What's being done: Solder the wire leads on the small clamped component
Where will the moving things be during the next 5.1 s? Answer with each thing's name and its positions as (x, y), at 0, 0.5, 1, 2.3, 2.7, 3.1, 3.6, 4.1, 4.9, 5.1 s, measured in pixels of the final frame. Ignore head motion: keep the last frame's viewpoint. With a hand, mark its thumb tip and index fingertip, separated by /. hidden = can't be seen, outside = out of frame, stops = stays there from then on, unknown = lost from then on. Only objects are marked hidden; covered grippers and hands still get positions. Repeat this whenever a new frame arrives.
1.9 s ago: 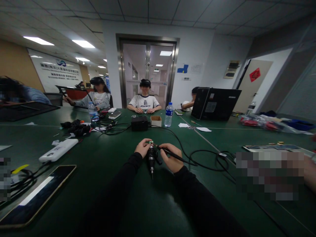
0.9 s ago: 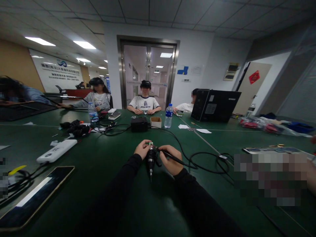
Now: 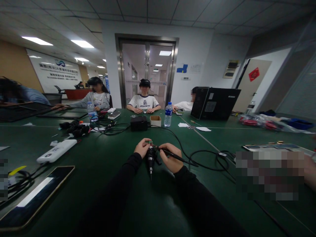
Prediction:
black corded soldering iron: (170, 153) (171, 153) (172, 152) (176, 150) stops
black and silver motor assembly: (151, 158) (151, 158) (151, 158) (150, 159) (150, 159) (153, 154) (152, 152) (152, 152) (151, 152) (139, 149)
right hand: (162, 150)/(159, 150) (164, 150)/(161, 150) (165, 149)/(162, 149) (168, 146)/(166, 147) (169, 146)/(167, 147) stops

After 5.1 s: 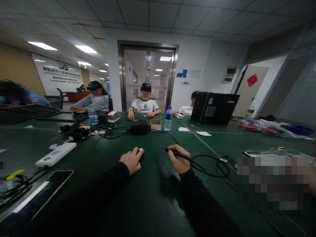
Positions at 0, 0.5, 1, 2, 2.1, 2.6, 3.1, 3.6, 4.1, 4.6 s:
black corded soldering iron: (178, 153) (177, 152) (177, 153) (176, 153) (175, 154) (173, 152) (170, 150) (171, 152) (169, 155) (167, 157)
black and silver motor assembly: (139, 153) (94, 142) hidden hidden hidden hidden hidden hidden hidden hidden
black and silver motor assembly: hidden hidden (82, 145) (143, 155) (147, 156) (146, 157) (146, 156) (148, 164) stops
left hand: (139, 162)/(144, 150) (96, 147)/(97, 138) (84, 147)/(82, 140) (147, 160)/(146, 149) (151, 162)/(150, 150) (153, 164)/(151, 152) (155, 160)/(151, 148) (145, 146)/(146, 150) (146, 148)/(148, 146) (146, 148)/(148, 144)
right hand: (170, 149)/(168, 150) (170, 149)/(168, 149) (170, 149)/(168, 149) (169, 150)/(166, 150) (168, 150)/(166, 150) (165, 148)/(163, 146) (163, 146)/(162, 145) (163, 149)/(163, 148) (161, 151)/(161, 151) (158, 154)/(156, 152)

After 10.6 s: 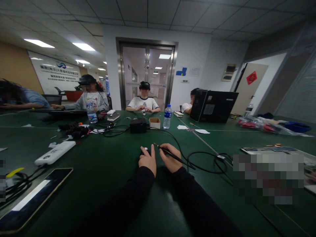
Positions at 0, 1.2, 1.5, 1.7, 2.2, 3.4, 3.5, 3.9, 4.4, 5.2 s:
black and silver motor assembly: (148, 152) (146, 153) (141, 151) (130, 146) (104, 140) hidden hidden hidden hidden hidden
black and silver motor assembly: hidden hidden hidden hidden hidden (88, 144) (96, 145) (131, 149) (145, 154) (146, 155)
left hand: (151, 163)/(152, 146) (150, 165)/(150, 150) (144, 163)/(146, 149) (132, 157)/(134, 144) (108, 147)/(108, 138) (91, 148)/(88, 139) unknown

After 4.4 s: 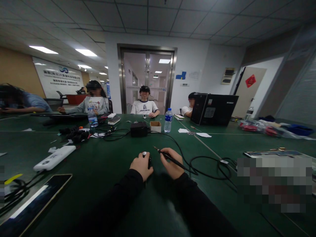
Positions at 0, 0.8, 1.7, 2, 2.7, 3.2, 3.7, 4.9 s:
black and silver motor assembly: (147, 159) (147, 160) (149, 160) (148, 160) (149, 165) stops

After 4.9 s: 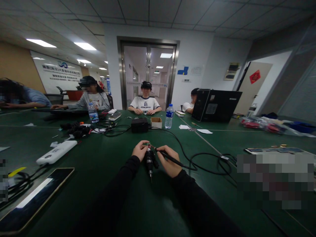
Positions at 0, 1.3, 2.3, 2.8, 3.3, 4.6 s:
black and silver motor assembly: (150, 161) (150, 161) (150, 161) (150, 162) (150, 162) (151, 154)
left hand: (149, 147)/(149, 143) (149, 147)/(149, 143) (149, 147)/(149, 142) (149, 146)/(149, 143) (148, 146)/(149, 143) (160, 165)/(150, 148)

